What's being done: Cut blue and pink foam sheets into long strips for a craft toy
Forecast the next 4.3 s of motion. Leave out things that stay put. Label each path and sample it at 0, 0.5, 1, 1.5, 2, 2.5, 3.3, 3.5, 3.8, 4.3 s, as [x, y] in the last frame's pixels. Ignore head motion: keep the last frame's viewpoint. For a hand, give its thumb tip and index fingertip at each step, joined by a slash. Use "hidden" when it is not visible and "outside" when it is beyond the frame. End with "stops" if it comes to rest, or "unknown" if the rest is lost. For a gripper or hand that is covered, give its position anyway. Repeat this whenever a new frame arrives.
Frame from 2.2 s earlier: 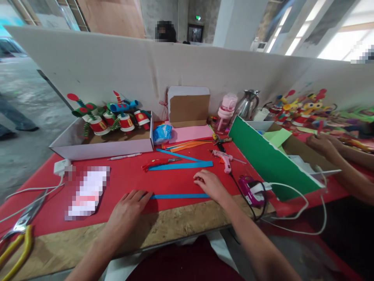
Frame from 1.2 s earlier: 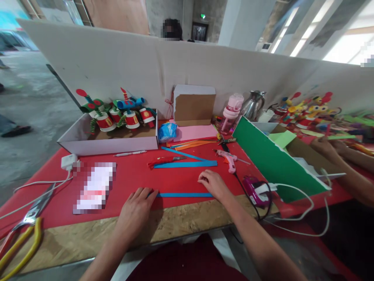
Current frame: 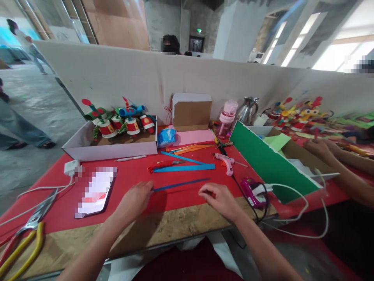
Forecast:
narrow blue strip: [177, 185] [185, 153] [179, 154] stops
wide blue strip: [185, 168] [185, 168] [185, 168] [185, 168] [185, 170] [183, 196] stops
narrow blue strip: [183, 158] [183, 158] [195, 161] [190, 157] [184, 157] stops
left hand: [149, 189]/[151, 193] [169, 156]/[170, 158] [191, 159]/[191, 161] [187, 159]/[187, 160] [175, 171]/[177, 173] [169, 200]/[172, 204] [162, 196]/[167, 195] [168, 198]/[170, 201] [168, 200]/[172, 202] [173, 193]/[173, 197]
right hand: [199, 192]/[199, 198] [189, 186]/[184, 176] [188, 187]/[184, 175] [188, 187]/[185, 175] [199, 177]/[192, 173] [186, 196]/[185, 197] [196, 194]/[192, 193] [184, 199]/[182, 194] [182, 197]/[183, 199] [186, 191]/[189, 193]

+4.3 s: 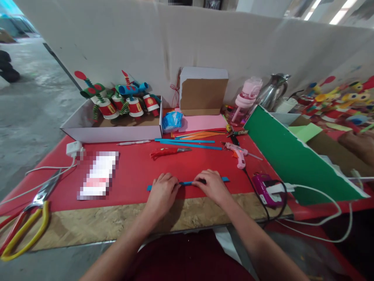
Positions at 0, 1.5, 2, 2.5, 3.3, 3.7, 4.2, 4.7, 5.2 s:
left hand: [177, 183]/[177, 187] [183, 188]/[191, 183] [185, 188]/[185, 191] [190, 193]/[199, 183] [187, 191]/[198, 183] [185, 191]/[196, 184] [186, 191]/[196, 184] [187, 192]/[195, 184] [183, 192]/[192, 183]
right hand: [191, 182]/[194, 184] [194, 181]/[195, 181] [214, 179]/[215, 182] [213, 179]/[215, 182] [221, 179]/[222, 180] [223, 179]/[223, 179] [223, 177]/[223, 178] [195, 210]/[196, 184] [211, 187]/[212, 171]

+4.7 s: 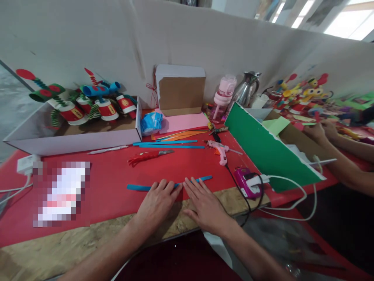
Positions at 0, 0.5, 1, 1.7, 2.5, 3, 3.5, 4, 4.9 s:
left hand: [171, 196]/[180, 186] [166, 196]/[176, 186] [132, 188]/[134, 176] [130, 195]/[133, 201] [130, 194]/[128, 203] [131, 193]/[129, 199] [130, 192]/[128, 200] [132, 189]/[133, 187] [134, 213]/[128, 188]
right hand: [179, 213]/[179, 185] [195, 187]/[196, 170] [149, 182]/[148, 174] [154, 189]/[156, 192] [154, 189]/[157, 190] [172, 181]/[161, 184] [172, 192]/[155, 187] [160, 212]/[153, 188] [159, 212]/[154, 186]

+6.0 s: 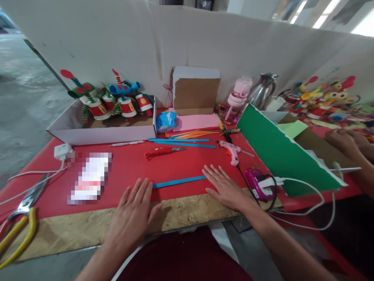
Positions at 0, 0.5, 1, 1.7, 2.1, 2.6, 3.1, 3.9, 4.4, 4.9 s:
wide blue strip: [178, 182] [181, 180] [176, 181] [180, 181] [178, 181] [179, 182] [182, 181] [188, 168] [174, 154] [162, 133]
left hand: [159, 203]/[154, 180] [197, 204]/[190, 180] [152, 212]/[151, 186] [153, 214]/[150, 187] [150, 213]/[148, 187] [147, 202]/[155, 183] [159, 205]/[159, 184] [160, 176]/[165, 178] [140, 140]/[146, 138] [127, 123]/[132, 123]
right hand: [205, 189]/[201, 170] [206, 186]/[201, 169] [201, 188]/[199, 167] [186, 200]/[182, 177] [207, 191]/[203, 171] [195, 195]/[195, 170] [194, 192]/[188, 175] [208, 133]/[194, 144] [193, 141]/[190, 154] [198, 137]/[192, 152]

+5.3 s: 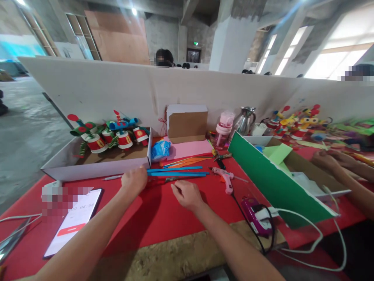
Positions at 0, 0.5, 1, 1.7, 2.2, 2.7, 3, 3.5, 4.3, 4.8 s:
red utility knife: [159, 181] [158, 181] [157, 181] [130, 179] [123, 181] stops
left hand: [140, 172]/[142, 170] [166, 177]/[173, 177] [147, 177]/[152, 179] [125, 179]/[130, 178] [173, 164]/[174, 167] [182, 159]/[180, 155] [184, 158]/[183, 154] [184, 157]/[182, 153] [180, 152]/[178, 148] [184, 157]/[182, 152]
right hand: [174, 185]/[177, 195] [177, 184]/[173, 181] [182, 180]/[180, 182] [183, 177]/[186, 185] stops

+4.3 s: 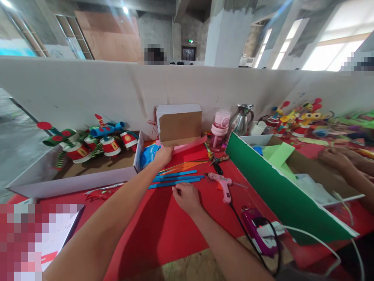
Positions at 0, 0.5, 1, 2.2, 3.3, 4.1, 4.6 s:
pink foam sheet: [184, 145] [187, 150] [186, 151] [188, 150] [173, 193] [166, 245] [151, 237]
left hand: [174, 157]/[172, 152] [178, 162]/[176, 157] [178, 163]/[177, 157] [179, 164]/[181, 164] [159, 206]/[164, 200] [134, 272]/[147, 258] [111, 279]/[128, 277]
right hand: [174, 187]/[176, 195] [174, 188]/[176, 195] [179, 176]/[178, 185] [173, 146]/[176, 144] [155, 144]/[158, 136] [154, 159]/[150, 157] [181, 267]/[164, 252]

